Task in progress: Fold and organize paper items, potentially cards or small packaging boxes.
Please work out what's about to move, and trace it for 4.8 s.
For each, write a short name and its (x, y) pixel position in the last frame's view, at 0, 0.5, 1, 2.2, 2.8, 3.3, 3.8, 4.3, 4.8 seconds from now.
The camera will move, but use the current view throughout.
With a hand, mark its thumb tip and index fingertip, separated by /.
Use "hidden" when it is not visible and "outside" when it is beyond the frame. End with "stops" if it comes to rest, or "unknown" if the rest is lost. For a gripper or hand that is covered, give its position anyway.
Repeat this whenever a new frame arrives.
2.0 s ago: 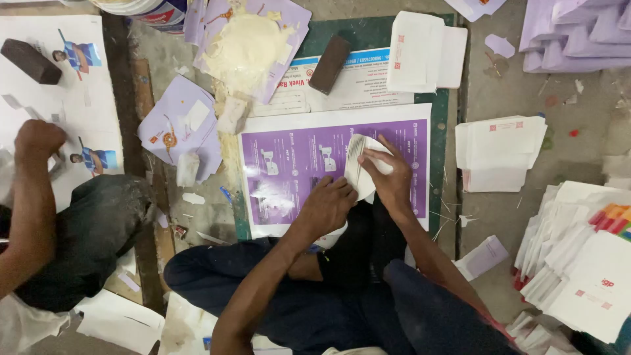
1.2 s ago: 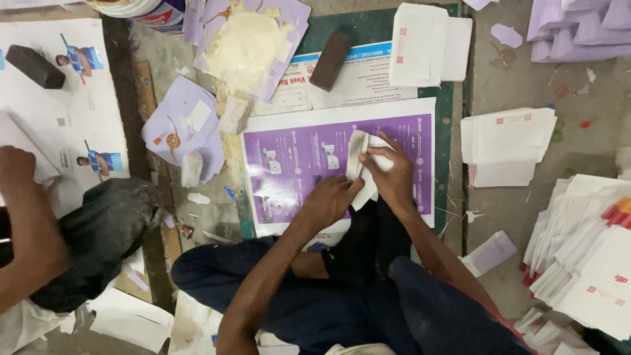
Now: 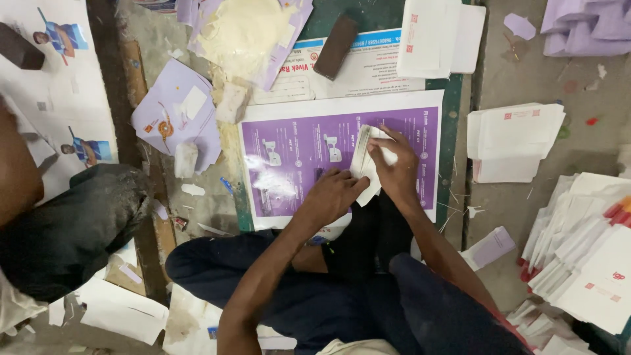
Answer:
stack of white envelope blanks: (370, 163) (370, 162) (371, 161) (370, 161) (370, 164) (359, 149) stops
second stack of white envelope blanks: (515, 130) (515, 130) (515, 130) (515, 130) (515, 130) (515, 130) (528, 138) (523, 131) (524, 132)
left hand: (350, 193)/(361, 184) (351, 192)/(363, 183) (351, 192)/(363, 182) (350, 186)/(356, 178) (349, 190)/(357, 183) (438, 169)/(431, 160) (498, 131)/(492, 128) (490, 152)/(487, 152) (489, 154)/(484, 152)
right hand: (369, 148)/(371, 140) (369, 146)/(372, 138) (367, 146)/(371, 138) (366, 147)/(369, 141) (364, 147)/(372, 139) (429, 147)/(439, 127) (526, 146)/(532, 140) (527, 152)/(534, 149) (525, 146)/(531, 143)

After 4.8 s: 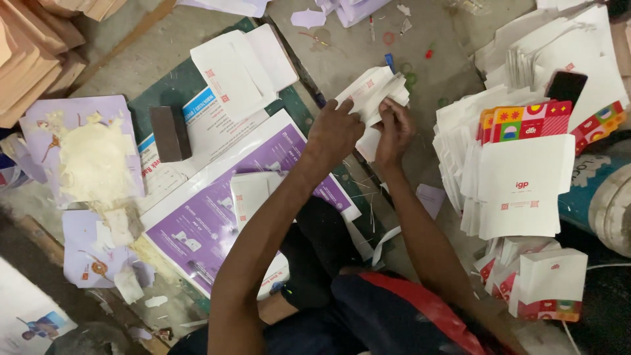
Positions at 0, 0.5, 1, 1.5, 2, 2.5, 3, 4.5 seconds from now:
stack of white envelope blanks: (253, 197) (253, 197) (253, 197) (253, 197) (253, 197) (253, 197) (249, 228) (297, 208)
second stack of white envelope blanks: (372, 94) (372, 93) (374, 90) (376, 90) (380, 89) (295, 168) hidden hidden
left hand: (354, 134)/(351, 133) (354, 131)/(350, 133) (353, 130)/(351, 131) (354, 131)/(350, 133) (386, 123)/(375, 109) (276, 191)/(266, 163) (219, 225)/(206, 209) (265, 243)/(255, 240)
right hand: (382, 104)/(389, 95) (380, 102)/(388, 96) (377, 100)/(381, 97) (379, 98)/(383, 93) (377, 101)/(412, 83) (334, 140)/(341, 121) (220, 242)/(207, 219) (299, 231)/(295, 220)

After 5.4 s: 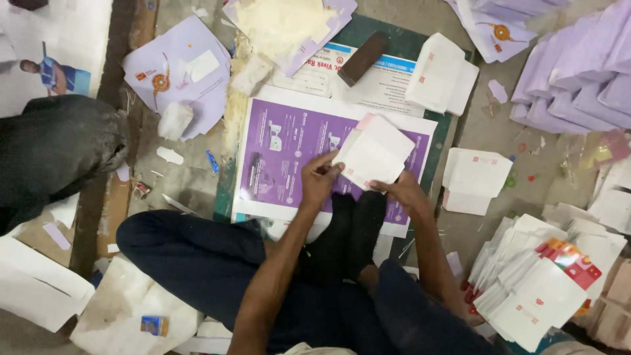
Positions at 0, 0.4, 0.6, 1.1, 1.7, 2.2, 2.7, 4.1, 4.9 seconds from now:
stack of white envelope blanks: (375, 153) (382, 147) (380, 147) (394, 157) (387, 155) (391, 154) (400, 143) (383, 167) (387, 173)
dark brown block: (363, 58) (363, 58) (363, 58) (363, 58) (400, 89) (384, 120) (377, 109) (370, 58) (370, 58)
left hand: (344, 169)/(341, 152) (342, 152)/(334, 131) (329, 148)/(332, 157) (410, 96)/(398, 104) (430, 70)/(427, 61) (410, 126)/(414, 117) (392, 109)/(389, 104) (372, 176)/(360, 178) (370, 164)/(372, 153)
right hand: (375, 183)/(380, 170) (360, 161)/(346, 127) (363, 164)/(351, 131) (352, 179)/(343, 160) (357, 175)/(350, 158) (358, 174)/(353, 160) (379, 165)/(381, 146) (401, 156)/(407, 135) (389, 176)/(400, 167)

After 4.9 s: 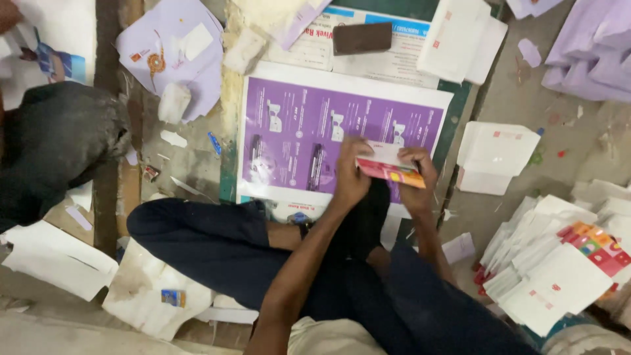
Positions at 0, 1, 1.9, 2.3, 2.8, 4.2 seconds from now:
stack of white envelope blanks: (388, 166) (388, 163) (375, 129) (366, 126) (374, 127) (354, 121)
left hand: (368, 160)/(369, 150) (358, 155)/(362, 145) (352, 143)/(348, 143) (342, 146)/(342, 147) (345, 154)/(335, 144) (326, 132)/(321, 147)
right hand: (388, 174)/(399, 164) (375, 164)/(387, 150) (373, 157)/(386, 137) (351, 158)/(356, 140) (348, 161)/(366, 132) (341, 155)/(346, 141)

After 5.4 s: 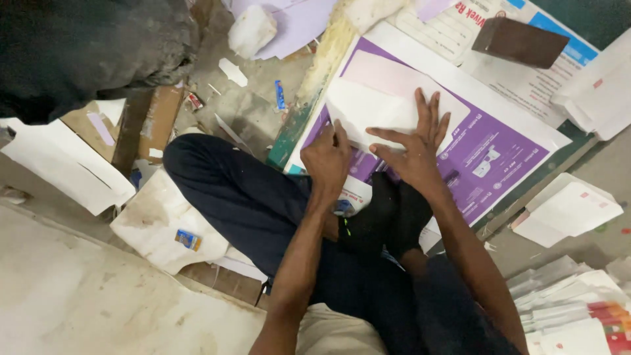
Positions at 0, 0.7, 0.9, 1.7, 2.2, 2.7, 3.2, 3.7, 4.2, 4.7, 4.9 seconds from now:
stack of white envelope blanks: (386, 106) (371, 93) (387, 115) (385, 114) (376, 114) (371, 111) (376, 112) (366, 121) (373, 124) (378, 114) (375, 120)
glue-soaked cloth pad: (373, 10) (373, 10) (373, 10) outside (318, 114) (372, 122) (365, 113) (329, 114) (320, 143) (334, 129) (322, 110)
left hand: (337, 121)/(334, 136) (389, 146)/(385, 143) (374, 48)/(375, 20) (394, 6)/outside (325, 142)/(341, 110) (361, 161)/(374, 130) (361, 163)/(361, 125) (322, 148)/(333, 119) (319, 163)/(322, 138) (332, 164)/(336, 134) (316, 134)/(324, 104)
right hand: (370, 151)/(373, 132) (383, 147)/(382, 107) (363, 167)/(382, 118) (370, 155)/(388, 106) (362, 162)/(389, 105) (363, 166)/(390, 106) (363, 163)/(390, 103) (361, 165)/(391, 103) stops

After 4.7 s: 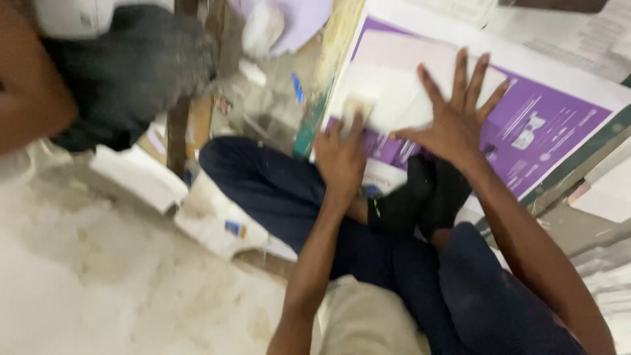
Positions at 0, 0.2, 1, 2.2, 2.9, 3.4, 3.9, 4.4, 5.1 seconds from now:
stack of white envelope blanks: (404, 87) (402, 93) (402, 72) (416, 89) (395, 95) (398, 105) (442, 140) (438, 137) (483, 121)
small batch of white envelope blanks: hidden hidden hidden hidden hidden (570, 207) (571, 260) stops
glue-soaked cloth pad: (356, 109) (341, 91) (383, 95) hidden hidden outside stops
left hand: (359, 144)/(359, 114) (340, 116)/(345, 85) (387, 129)/(393, 96) (378, 47)/(381, 19) (383, 136)/(366, 121) (375, 133)/(368, 122) (402, 148)/(396, 120) (409, 137)/(402, 121) (433, 145)/(417, 144)
right hand: (393, 145)/(422, 75) (392, 146)/(420, 76) (396, 137)/(423, 66) (423, 98)/(451, 45) (431, 91)/(449, 60) (589, 208)/(624, 215) (475, 166)/(487, 136) (483, 155)/(481, 148) (504, 154)/(515, 125)

